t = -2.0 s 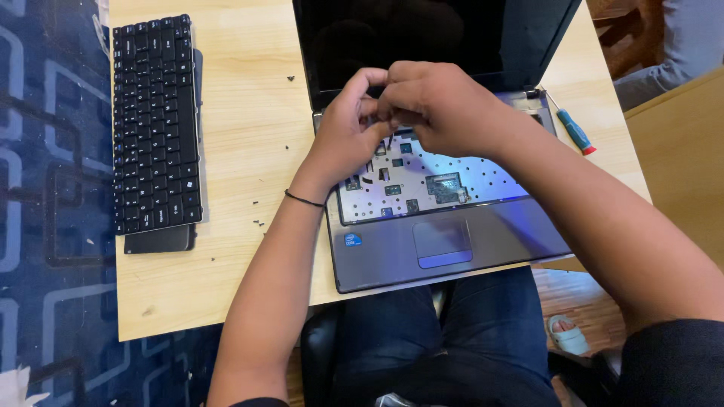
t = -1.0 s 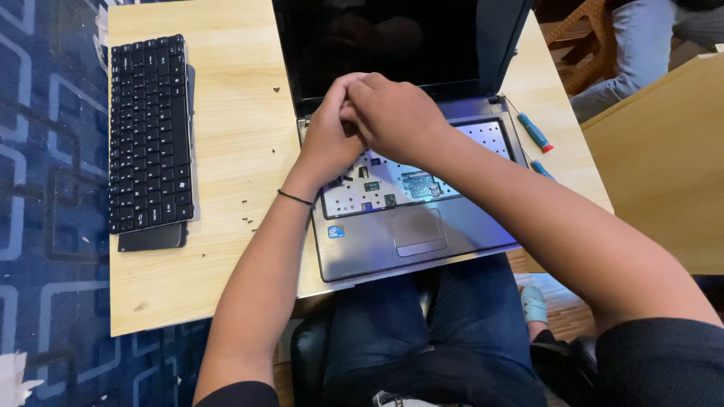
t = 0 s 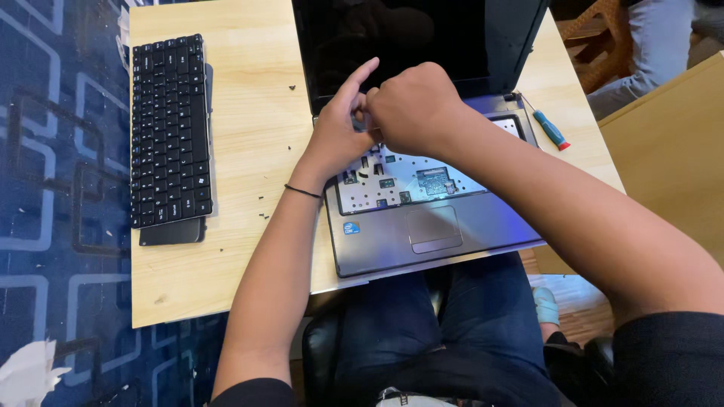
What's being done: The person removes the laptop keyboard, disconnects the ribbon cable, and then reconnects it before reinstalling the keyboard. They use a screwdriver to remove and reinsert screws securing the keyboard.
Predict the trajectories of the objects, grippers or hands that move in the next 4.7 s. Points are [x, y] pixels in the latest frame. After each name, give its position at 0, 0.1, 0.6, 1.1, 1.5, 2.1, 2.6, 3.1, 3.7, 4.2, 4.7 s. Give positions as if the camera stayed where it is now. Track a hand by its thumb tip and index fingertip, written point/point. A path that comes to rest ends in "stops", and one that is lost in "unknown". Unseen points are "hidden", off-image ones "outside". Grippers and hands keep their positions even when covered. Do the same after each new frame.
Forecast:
yellow-handled screwdriver: hidden hidden [382, 139] hidden hidden hidden [387, 127] [322, 138] [307, 142] [388, 107] [421, 122]
tiny black screw: [290, 148] [290, 148] [290, 148] [290, 148] [290, 148] [290, 148] [290, 148] [290, 148] [279, 142] [349, 72] [387, 89]
left hand: [382, 133]/[376, 61] [376, 131]/[373, 57] [298, 112]/[300, 98] [383, 135]/[379, 133] [385, 131]/[380, 126] [392, 128]/[385, 125] [319, 94]/[326, 91] [224, 67]/[231, 64] [236, 68]/[246, 65] [356, 92]/[346, 87] [353, 84]/[345, 85]
right hand: [390, 117]/[395, 121] [394, 114]/[400, 128] [404, 126]/[398, 125] [394, 134]/[380, 114] [390, 124]/[394, 110] [398, 127]/[386, 117] [402, 124]/[397, 118] [328, 144]/[327, 142] [317, 142]/[319, 147] [386, 112]/[400, 117] [421, 129]/[433, 126]

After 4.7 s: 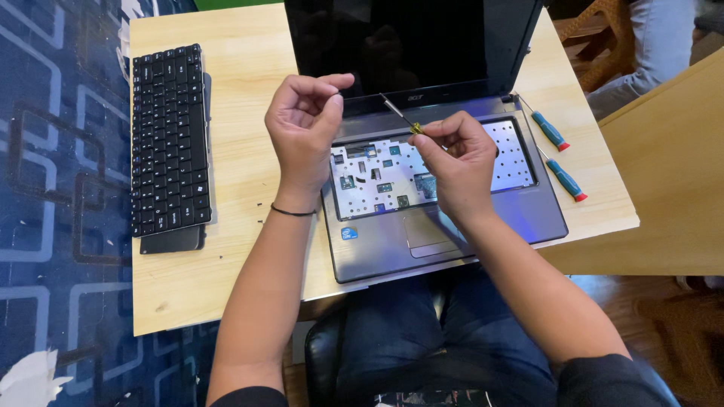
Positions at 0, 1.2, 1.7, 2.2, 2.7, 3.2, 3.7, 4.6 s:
yellow-handled screwdriver: [416, 129] [437, 133] [473, 149] [512, 178] [485, 180] [472, 183] [461, 186] hidden
left hand: [345, 94]/[337, 95] [390, 120]/[391, 128] [423, 146]/[423, 147] [434, 161]/[440, 157] [421, 158]/[431, 161] [420, 156]/[428, 159] [422, 160]/[432, 160] [474, 181]/[470, 166]
right hand: [416, 135]/[428, 132] [446, 129]/[442, 146] [476, 152]/[472, 145] [518, 179]/[513, 180] [501, 175]/[496, 182] [491, 189]/[472, 185] [474, 163]/[468, 160] [468, 169]/[484, 164]

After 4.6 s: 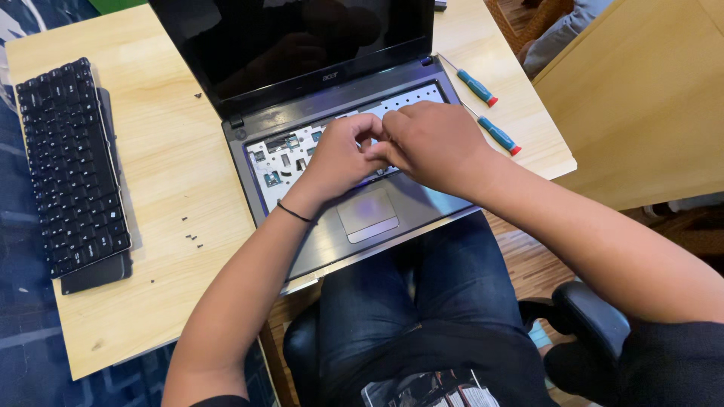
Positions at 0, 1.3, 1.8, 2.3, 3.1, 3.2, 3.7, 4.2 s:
left hand: [397, 156]/[391, 141] [399, 159]/[389, 86] [394, 160]/[380, 82] [397, 171]/[390, 94] [404, 171]/[392, 94] [402, 173]/[390, 95] [403, 165]/[390, 83] [400, 161]/[390, 98]
right hand: [383, 145]/[398, 137] [384, 142]/[395, 140] [389, 152]/[402, 143] [400, 151]/[401, 140] [406, 150]/[417, 141] [401, 156]/[408, 141] [392, 162]/[384, 146] [398, 161]/[386, 150]

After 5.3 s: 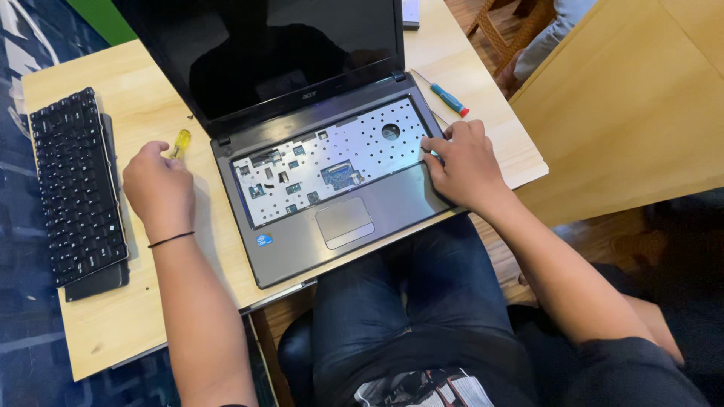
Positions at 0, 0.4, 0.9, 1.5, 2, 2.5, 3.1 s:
black laptop keyboard: [78, 187] [78, 187] [67, 194] [185, 148] [351, 176] [339, 167] [335, 162]
yellow-handled screwdriver: [179, 150] [172, 167] stops
left hand: [171, 168]/[165, 148] [142, 165]/[117, 152] [110, 196]/[40, 175] [226, 218]/[181, 160] [342, 229]/[350, 185] [298, 229]/[264, 206] [278, 227]/[265, 200]
right hand: [426, 158]/[422, 144] [465, 152]/[459, 139] [496, 150]/[491, 139] [491, 151]/[484, 134] [417, 200]/[412, 143] [416, 176]/[417, 141] [415, 168]/[409, 148]

